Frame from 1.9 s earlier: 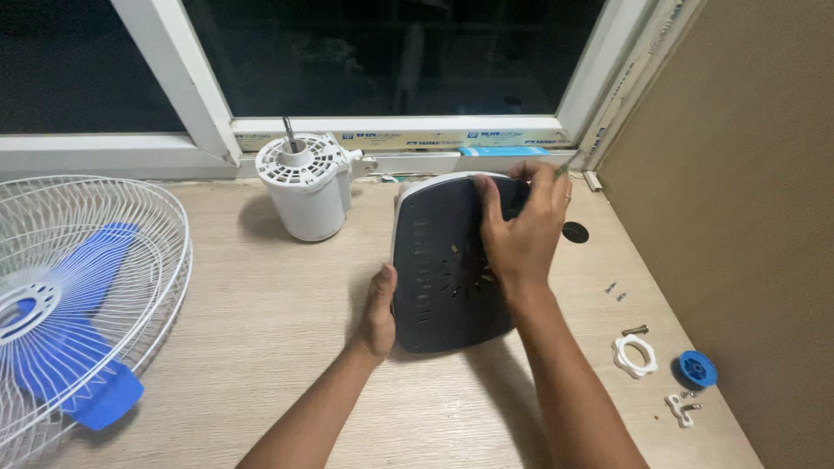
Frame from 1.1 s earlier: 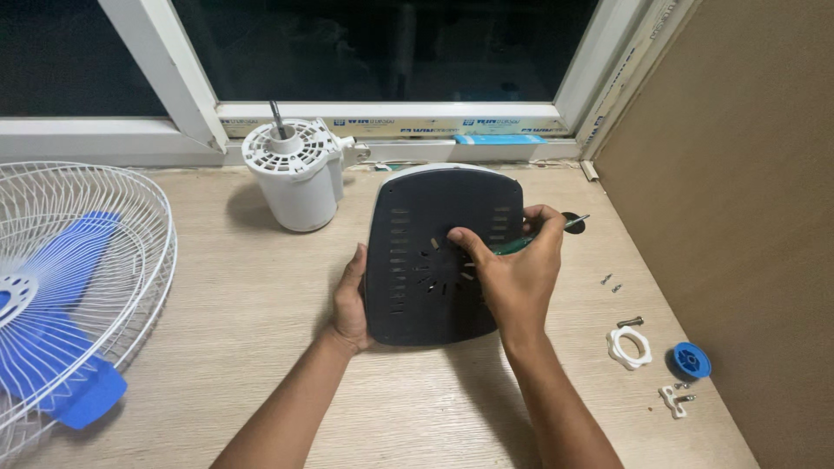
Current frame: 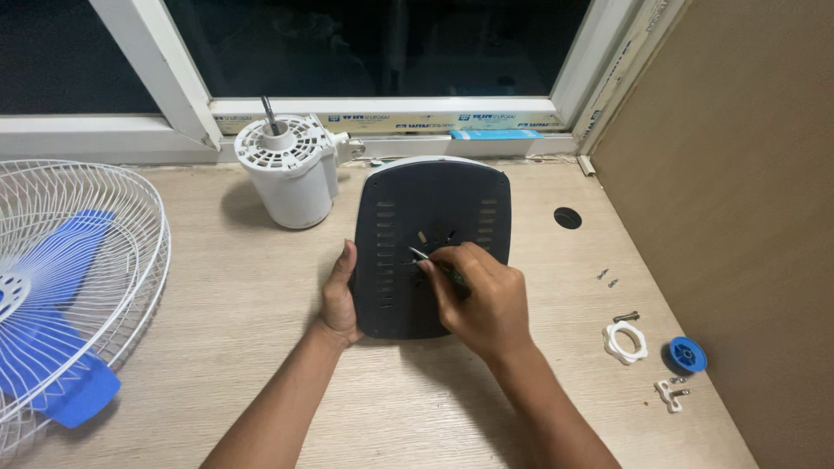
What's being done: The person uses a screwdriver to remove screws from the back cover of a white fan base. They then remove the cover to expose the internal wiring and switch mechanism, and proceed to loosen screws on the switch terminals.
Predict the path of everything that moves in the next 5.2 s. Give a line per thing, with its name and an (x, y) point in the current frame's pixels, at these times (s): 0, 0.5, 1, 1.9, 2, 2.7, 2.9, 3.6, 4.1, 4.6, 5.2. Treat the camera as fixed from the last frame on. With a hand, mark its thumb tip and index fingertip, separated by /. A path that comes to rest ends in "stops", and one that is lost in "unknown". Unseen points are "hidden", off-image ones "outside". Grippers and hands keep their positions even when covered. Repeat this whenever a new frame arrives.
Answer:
white plastic fan base: (433, 160) (432, 161) (430, 160) (399, 156) (420, 153) (414, 150) (416, 151) (414, 151) (418, 149) (406, 243) (420, 239)
black vented base cover: (433, 251) (432, 251) (433, 251) (428, 251) (425, 247) (421, 243) (423, 243) (418, 244) (419, 245) (519, 171) (595, 148)
green-handled screwdriver: (446, 271) (442, 273) (420, 261) (461, 248) (455, 246) (468, 253) (565, 234) (513, 250) (520, 245) (613, 228) (641, 245)
left hand: (347, 242)/(400, 243) (347, 240)/(400, 240) (344, 239)/(401, 240) (341, 234)/(399, 235) (338, 235)/(396, 236) (341, 237)/(385, 234) (342, 236)/(385, 234) (331, 232)/(384, 231) (332, 232)/(384, 234) (327, 230)/(378, 213) (328, 229)/(382, 216)
right hand: (425, 264)/(436, 262) (425, 269)/(431, 244) (423, 272)/(426, 245) (485, 235)/(468, 238) (472, 236)/(459, 236) (486, 244)/(484, 229) (548, 225)/(553, 210) (488, 230)/(498, 225) (495, 227)/(498, 223) (604, 209)/(594, 213) (623, 211)/(637, 216)

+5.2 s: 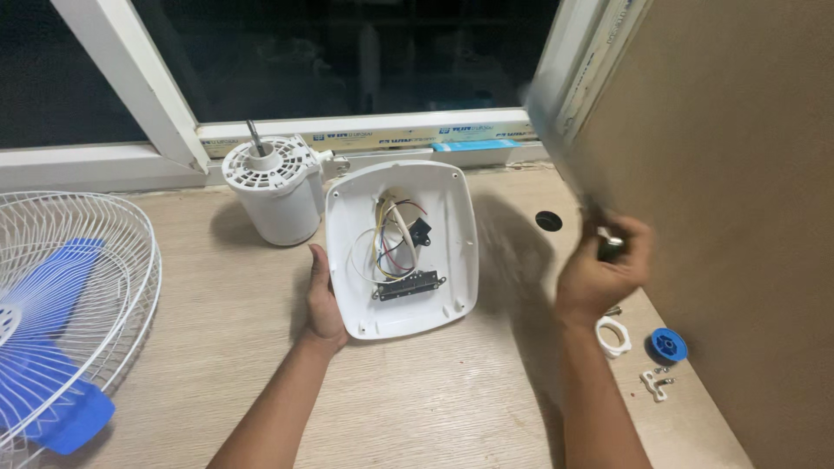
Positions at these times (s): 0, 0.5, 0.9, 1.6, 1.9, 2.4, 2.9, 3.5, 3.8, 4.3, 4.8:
white plastic fan base: (403, 250) (402, 248) (403, 248) (414, 239) (423, 242) (428, 259) (431, 268) (422, 280) stops
black vented base cover: (563, 156) (525, 209) (539, 212) stops
green-handled screwdriver: (609, 244) (528, 243) (519, 249) (516, 241) (470, 271) (432, 283) (453, 276) (429, 303) stops
left hand: (312, 246)/(364, 230) (313, 244)/(364, 228) (311, 245)/(362, 227) (366, 273)/(373, 239) (366, 288)/(368, 238) (376, 271)/(363, 236) (406, 281)/(375, 250) (387, 292)/(371, 274) (383, 291)/(366, 277) (382, 297)/(366, 274) (383, 298)/(369, 271)
right hand: (590, 213)/(602, 217) (527, 241)/(520, 227) (511, 250)/(518, 240) (494, 224)/(507, 219) (444, 276)/(466, 262) (419, 287)/(430, 272) (433, 273)/(442, 259) (405, 302)/(421, 289) stops

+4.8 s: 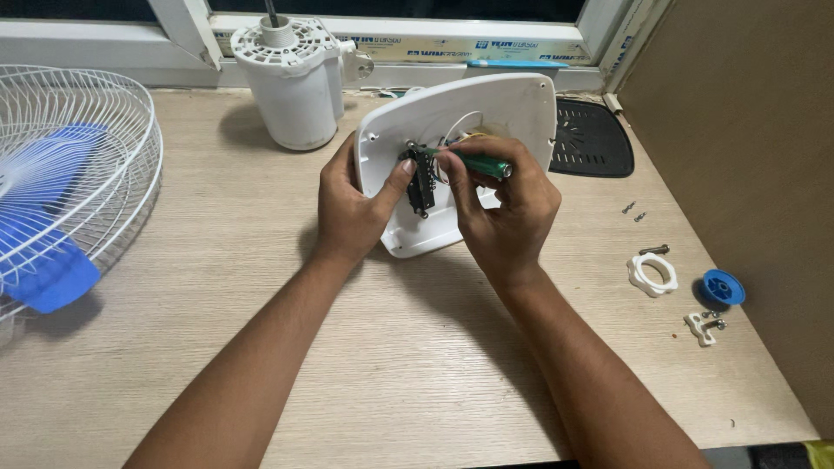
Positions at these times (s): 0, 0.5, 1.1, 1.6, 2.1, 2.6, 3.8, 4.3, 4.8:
green-handled screwdriver: (472, 162) (461, 165) (454, 170) (456, 167) (449, 158) (451, 158) (444, 152) stops
right hand: (444, 156)/(462, 145) (432, 162)/(449, 149) (429, 167)/(446, 154) (438, 165)/(457, 146) (426, 172)/(449, 130) (443, 159)/(458, 129) (451, 158)/(452, 138) (442, 162)/(455, 137) (442, 161)/(452, 144)

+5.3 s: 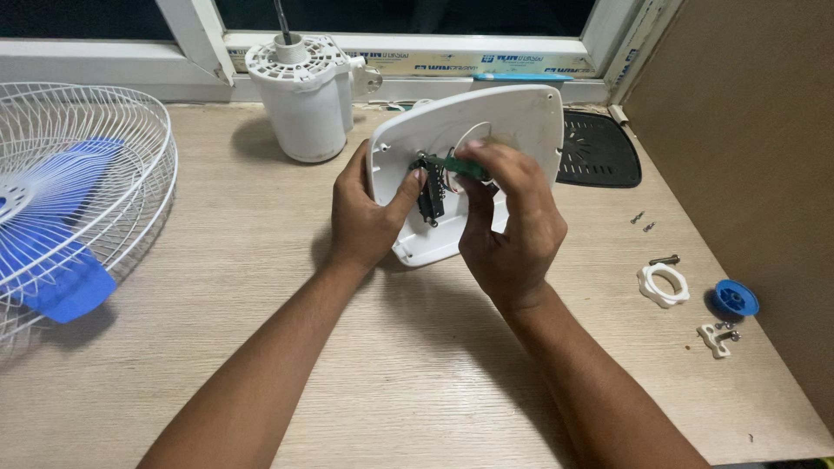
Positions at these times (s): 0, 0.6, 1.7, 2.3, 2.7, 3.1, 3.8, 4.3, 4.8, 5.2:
green-handled screwdriver: (463, 167) (456, 166) (447, 163) (455, 162) (450, 166) (448, 163) (445, 165) (434, 162) (498, 163) (464, 183)
right hand: (458, 169)/(472, 147) (462, 170)/(467, 148) (455, 173)/(454, 156) (468, 162)/(463, 143) (449, 175)/(453, 152) (462, 171)/(453, 151) (441, 181)/(450, 164) (439, 175)/(440, 172) (483, 154)/(481, 136) (442, 171)/(449, 161)

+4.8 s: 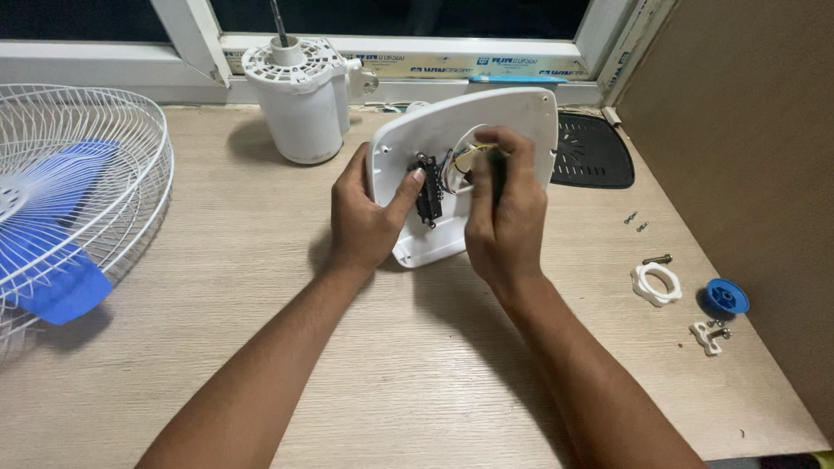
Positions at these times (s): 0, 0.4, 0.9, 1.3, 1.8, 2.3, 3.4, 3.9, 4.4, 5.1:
green-handled screwdriver: (495, 164) (461, 184) (453, 184) (453, 183) (453, 182) (463, 180) (471, 171) (462, 173) stops
left hand: (421, 173)/(404, 153) (432, 178)/(417, 160) (434, 181)/(420, 164) (435, 181)/(421, 164) (435, 181)/(421, 164) (434, 181)/(419, 162) (415, 165)/(397, 148) stops
right hand: (480, 155)/(478, 137) (440, 172)/(447, 162) (437, 172)/(450, 160) (434, 169)/(451, 165) (435, 172)/(448, 165) (449, 175)/(456, 155) (455, 166)/(469, 159) (448, 176)/(458, 159) stops

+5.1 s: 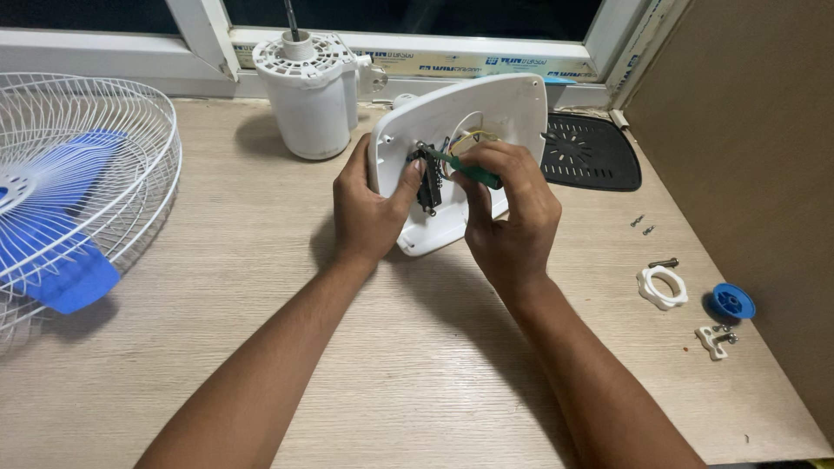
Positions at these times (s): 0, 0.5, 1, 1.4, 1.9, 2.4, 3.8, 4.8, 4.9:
green-handled screwdriver: (468, 169) (464, 170) (458, 164) (489, 151) stops
right hand: (455, 170)/(468, 156) (455, 169)/(465, 157) (451, 171)/(458, 144) (488, 158)/(501, 127) (501, 146)/(504, 138) (502, 145)/(499, 140) (505, 149)/(497, 147) (510, 149)/(493, 162) (514, 148)/(496, 159)

